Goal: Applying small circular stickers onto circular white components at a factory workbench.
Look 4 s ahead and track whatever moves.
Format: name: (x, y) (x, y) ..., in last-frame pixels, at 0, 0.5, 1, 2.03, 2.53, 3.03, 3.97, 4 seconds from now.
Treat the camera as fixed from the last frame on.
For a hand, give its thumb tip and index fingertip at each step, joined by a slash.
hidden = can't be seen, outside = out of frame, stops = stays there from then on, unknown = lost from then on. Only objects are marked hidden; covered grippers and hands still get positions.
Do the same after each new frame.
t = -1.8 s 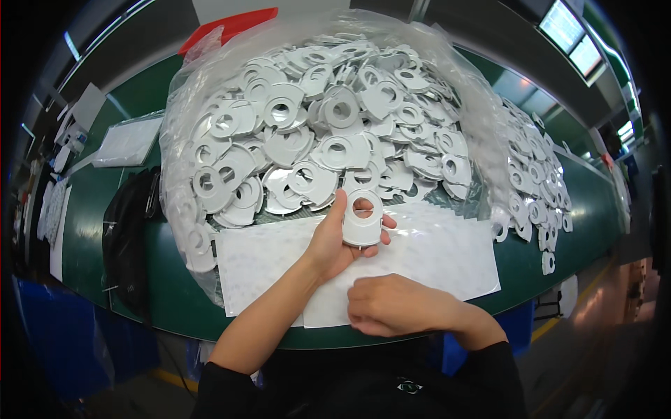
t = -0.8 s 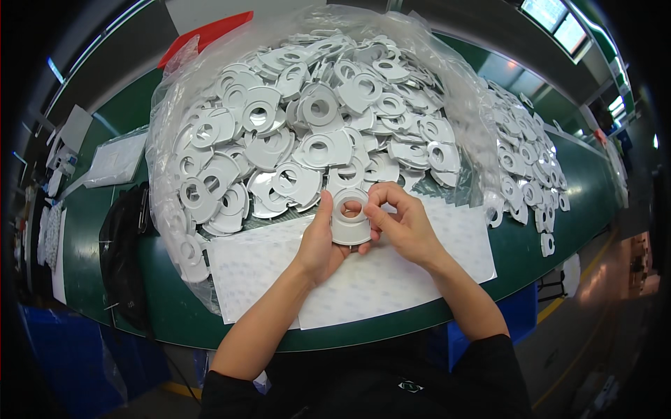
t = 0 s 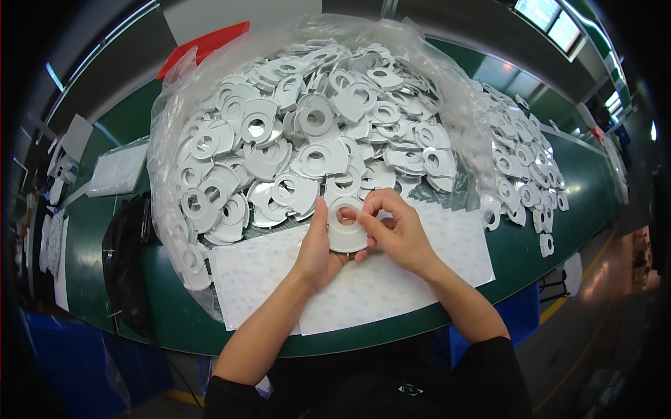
white plastic component with round hole: (347, 225) (346, 226) (356, 235) (357, 238) (407, 174) hidden hidden hidden
white plastic component with round hole: (295, 194) (295, 194) (295, 194) (295, 194) (295, 194) (297, 191) (314, 206) (316, 209)
left hand: (315, 197)/(359, 215) (354, 220)/(358, 220) (366, 227)/(374, 228) (320, 193)/(372, 228) (306, 185)/(359, 186) (308, 202)/(280, 178) (282, 190)/(310, 201) (280, 192)/(311, 204)
right hand: (362, 218)/(364, 221) (368, 215)/(369, 203) (373, 214)/(373, 216) (374, 220)/(385, 221) (438, 163)/(430, 176) (341, 263)/(336, 244) (342, 276)/(344, 258) (341, 276)/(343, 258)

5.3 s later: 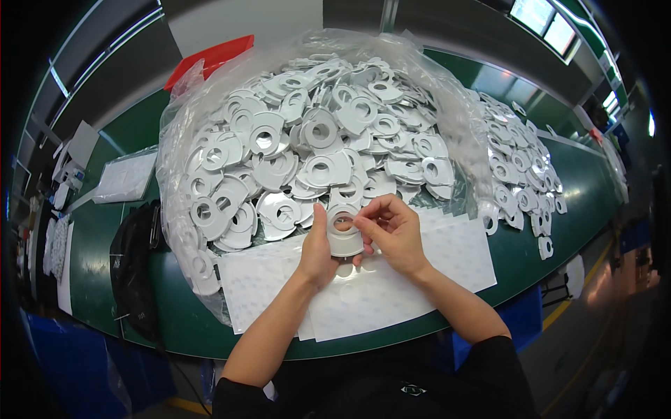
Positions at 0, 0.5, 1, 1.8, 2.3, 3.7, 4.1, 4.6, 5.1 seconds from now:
white plastic component with round hole: hidden (344, 230) (344, 230) (352, 237) (356, 242) (343, 234) hidden hidden hidden
right hand: (360, 221)/(365, 216) (358, 223)/(365, 217) (358, 225)/(364, 214) (368, 223)/(365, 223) (361, 222)/(380, 237) (354, 219)/(353, 218) (470, 155)/(465, 148) (382, 273)/(376, 250) (345, 305)/(338, 288)

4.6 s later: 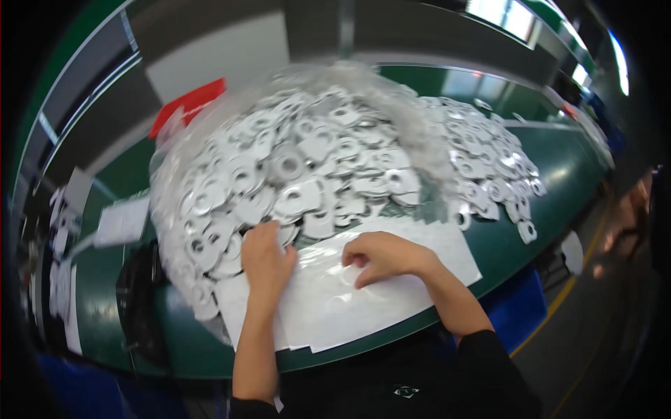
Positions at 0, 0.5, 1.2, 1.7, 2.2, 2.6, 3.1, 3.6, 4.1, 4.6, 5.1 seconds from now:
white plastic component with round hole: (283, 235) (252, 245) (320, 238) (305, 246) (308, 234) (311, 249) (311, 250) (312, 250) (311, 251) (316, 253) (318, 255)
left hand: (286, 246)/(277, 227) (262, 260)/(252, 252) (329, 248)/(324, 232) (322, 252)/(317, 239) (301, 241)/(313, 221) (279, 229)/(326, 236) unknown
right hand: (359, 283)/(350, 264) (330, 317)/(320, 303) (321, 317)/(321, 310) (334, 295)/(339, 292) (330, 230)/(328, 231) (325, 237)/(325, 238) (323, 241)/(323, 240) (323, 241)/(323, 241) (322, 245)/(324, 240) (328, 237)/(323, 232) (321, 235)/(332, 240)

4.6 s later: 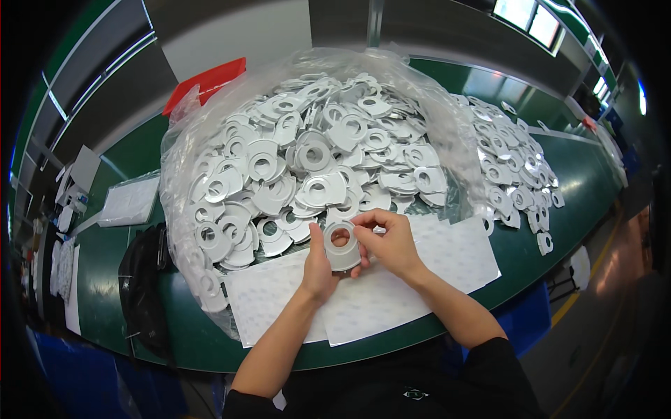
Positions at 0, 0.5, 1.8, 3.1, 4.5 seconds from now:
white plastic component with round hole: (342, 246) (344, 249) (381, 200) hidden hidden
left hand: (308, 221)/(360, 236) (309, 223)/(365, 242) (299, 215)/(338, 209) (330, 221)/(355, 230) (314, 220)/(359, 229)
right hand: (356, 231)/(351, 225) (350, 228)/(360, 235) (405, 184)/(399, 194) (342, 329)/(340, 321) (357, 228)/(359, 230)

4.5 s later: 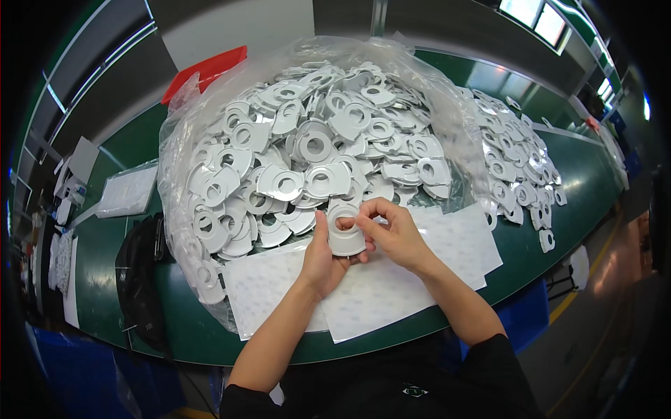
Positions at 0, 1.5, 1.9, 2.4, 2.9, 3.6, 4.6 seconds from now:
white plastic component with round hole: (345, 230) (343, 232) (343, 232) (353, 239) (358, 245) (352, 244) hidden
left hand: (315, 210)/(360, 220) (346, 227)/(358, 225) (346, 228)/(357, 226) (360, 235)/(369, 235) (314, 216)/(375, 243) (311, 207)/(367, 242) (281, 205)/(279, 194)
right hand: (359, 219)/(361, 221) (355, 223)/(359, 226) (355, 224)/(357, 222) (366, 220)/(366, 221) (353, 233)/(383, 230) (371, 224)/(378, 224) (333, 283)/(330, 268)

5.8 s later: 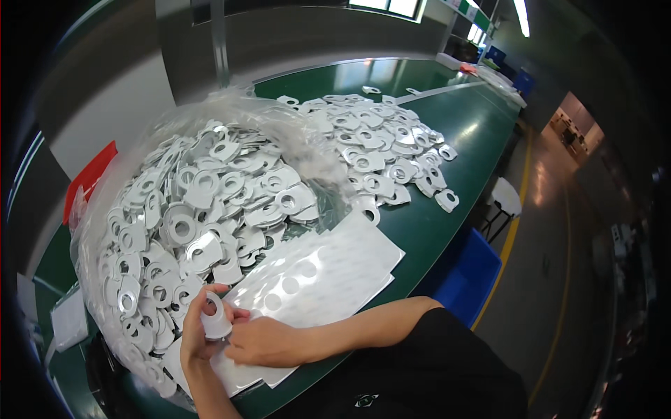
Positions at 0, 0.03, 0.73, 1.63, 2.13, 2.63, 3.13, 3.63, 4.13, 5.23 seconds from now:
white plastic component with round hole: (215, 316) (216, 316) (236, 297) (235, 301) (234, 301) (232, 302) (229, 301) (242, 303) (241, 304) hidden
glossy white sticker sheet: (320, 296) (321, 297) (303, 316) stops
left hand: (203, 290)/(226, 290) (203, 289)/(226, 290) (203, 282)/(242, 276) (201, 285)/(246, 282) (199, 286)/(242, 285) (195, 287)/(235, 289) (195, 290)/(241, 279) (202, 289)/(258, 282) (196, 287)/(254, 291) (246, 339)/(215, 314)
right hand: (242, 360)/(245, 352) (241, 367)/(245, 359) (242, 270)/(240, 252) (236, 285)/(241, 278) (236, 289)/(241, 281) (244, 286)/(240, 278) (243, 285)/(234, 265) (244, 284)/(250, 285) (242, 298)/(259, 278) (359, 154)/(360, 150)

